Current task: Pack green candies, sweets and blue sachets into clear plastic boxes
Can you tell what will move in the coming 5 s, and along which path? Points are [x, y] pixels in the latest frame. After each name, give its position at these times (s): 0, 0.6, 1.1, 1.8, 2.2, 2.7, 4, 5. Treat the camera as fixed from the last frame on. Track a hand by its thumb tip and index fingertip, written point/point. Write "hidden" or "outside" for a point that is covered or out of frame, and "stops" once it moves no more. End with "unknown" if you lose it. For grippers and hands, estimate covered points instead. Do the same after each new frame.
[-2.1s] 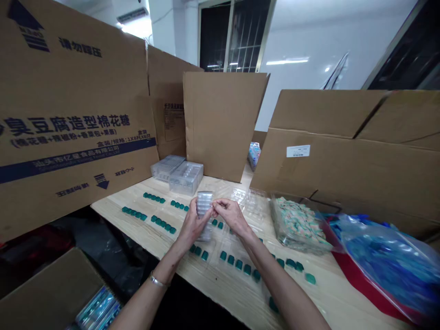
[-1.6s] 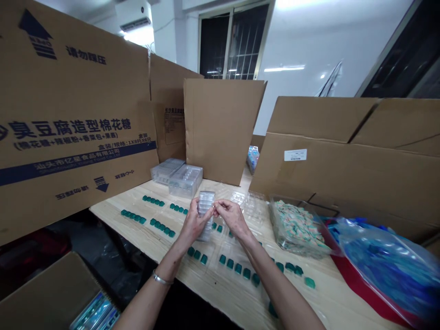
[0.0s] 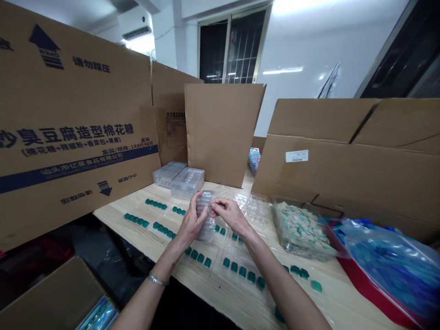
left hand: [206, 206]/[201, 192] [209, 211]/[202, 196] [206, 207]/[195, 191] [208, 206]/[199, 189] [202, 201]/[196, 187] [208, 205]/[209, 198] [210, 214]/[201, 195] [213, 216]/[207, 197]
right hand: [211, 203]/[209, 206] [212, 210]/[209, 211] [214, 206]/[212, 209] [214, 203]/[212, 205] [224, 197]/[223, 199] [217, 203]/[214, 205] [209, 208]/[208, 212] [214, 206]/[211, 210]

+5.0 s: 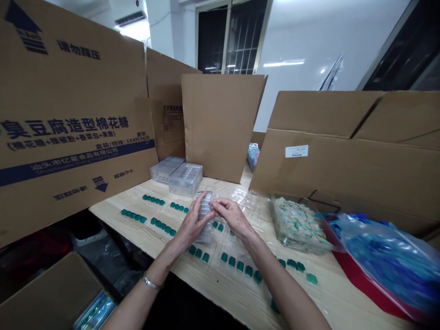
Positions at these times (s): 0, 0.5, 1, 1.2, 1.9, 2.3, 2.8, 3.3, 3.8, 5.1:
stack of clear plastic trays: [204, 216] [204, 215] [206, 215] [204, 212] [196, 213] [208, 215] [208, 217] [196, 210] [207, 214] [168, 168]
clear plastic tray: hidden hidden hidden hidden hidden hidden hidden [241, 195] [252, 197] hidden
left hand: [212, 212]/[206, 193] [212, 212]/[206, 193] [208, 206]/[203, 191] [207, 206]/[202, 191] [193, 200]/[187, 187] [213, 207]/[207, 191] [216, 210]/[210, 194] [195, 198]/[189, 185] [213, 206]/[208, 190] [176, 167]/[179, 162]
right hand: [212, 202]/[209, 206] [212, 202]/[209, 209] [209, 205]/[208, 210] [208, 206]/[206, 210] [252, 191]/[249, 192] [216, 202]/[214, 205] [215, 205]/[214, 207] [249, 187]/[248, 189] [215, 202]/[213, 204] [233, 198]/[230, 201]

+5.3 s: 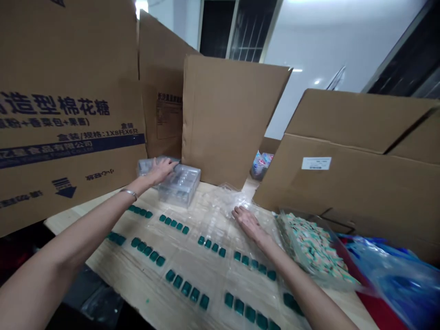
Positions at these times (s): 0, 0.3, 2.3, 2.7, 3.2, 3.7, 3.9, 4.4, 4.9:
left hand: [174, 173]/[178, 167] [190, 211]/[189, 194] [315, 310]/[306, 300] [321, 320]/[313, 313] [317, 319]/[305, 310] [306, 314]/[298, 306] [309, 314]/[299, 305] [300, 305]/[293, 296] [299, 305]/[293, 297]
right hand: [236, 215]/[232, 218] [235, 223]/[230, 225] [334, 280]/[328, 278] [321, 258]/[318, 258] [295, 244]/[297, 243] [298, 239]/[296, 239] [300, 238]/[298, 239] [312, 245]/[311, 248] [306, 246]/[306, 243]

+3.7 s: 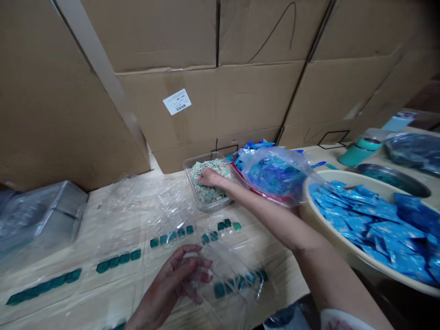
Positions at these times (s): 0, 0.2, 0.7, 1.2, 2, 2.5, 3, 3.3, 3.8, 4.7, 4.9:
clear plastic box: [224, 284] [223, 283] [219, 279] [218, 279] [216, 279] [215, 278] [213, 277] [214, 278] [215, 278] [202, 250] [191, 254]
small striped sweet: hidden hidden hidden hidden hidden hidden hidden hidden hidden [207, 175] [181, 231]
left hand: [196, 258]/[200, 248] [197, 257]/[200, 248] [191, 255]/[195, 244] [190, 256]/[194, 245] [190, 255]/[195, 247] [189, 255]/[193, 247] [186, 255]/[192, 246] [188, 255]/[193, 246] [188, 254]/[194, 246] [176, 245]/[184, 238] [171, 244]/[180, 237]
right hand: [202, 184]/[202, 184] [203, 182]/[203, 184] [211, 182]/[211, 185] [211, 185]/[211, 181] [213, 186]/[212, 183] [210, 182]/[212, 182] unknown

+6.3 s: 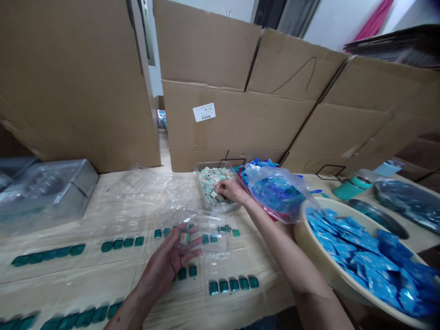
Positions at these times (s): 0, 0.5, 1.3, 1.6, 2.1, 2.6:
clear plastic box: [204, 241] [206, 242] [161, 265] [195, 256] [194, 261] [207, 272]
small striped sweet: [184, 238] [188, 240] [133, 264] [170, 256] [166, 264] [177, 278]
clear plastic bag: [276, 190] [276, 190] [276, 190] [276, 184] [328, 164] [226, 166]
left hand: [182, 232]/[188, 226] [182, 234]/[188, 229] [135, 259]/[143, 249] [170, 251]/[178, 242] [168, 256]/[175, 243] [183, 267]/[188, 256]
right hand: [218, 191]/[216, 194] [204, 210]/[203, 208] [279, 200]/[268, 196] [296, 182]/[290, 169] [388, 153]/[369, 142] [269, 152]/[257, 135]

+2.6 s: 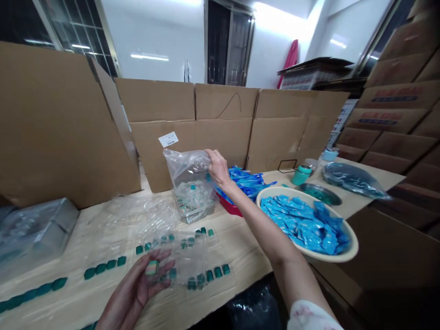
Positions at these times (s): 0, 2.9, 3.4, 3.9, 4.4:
clear plastic box: [177, 259] hidden hidden [212, 234] [211, 246]
small striped sweet: [152, 268] hidden hidden [194, 235] [192, 248]
clear plastic bag: [190, 177] [277, 169] stops

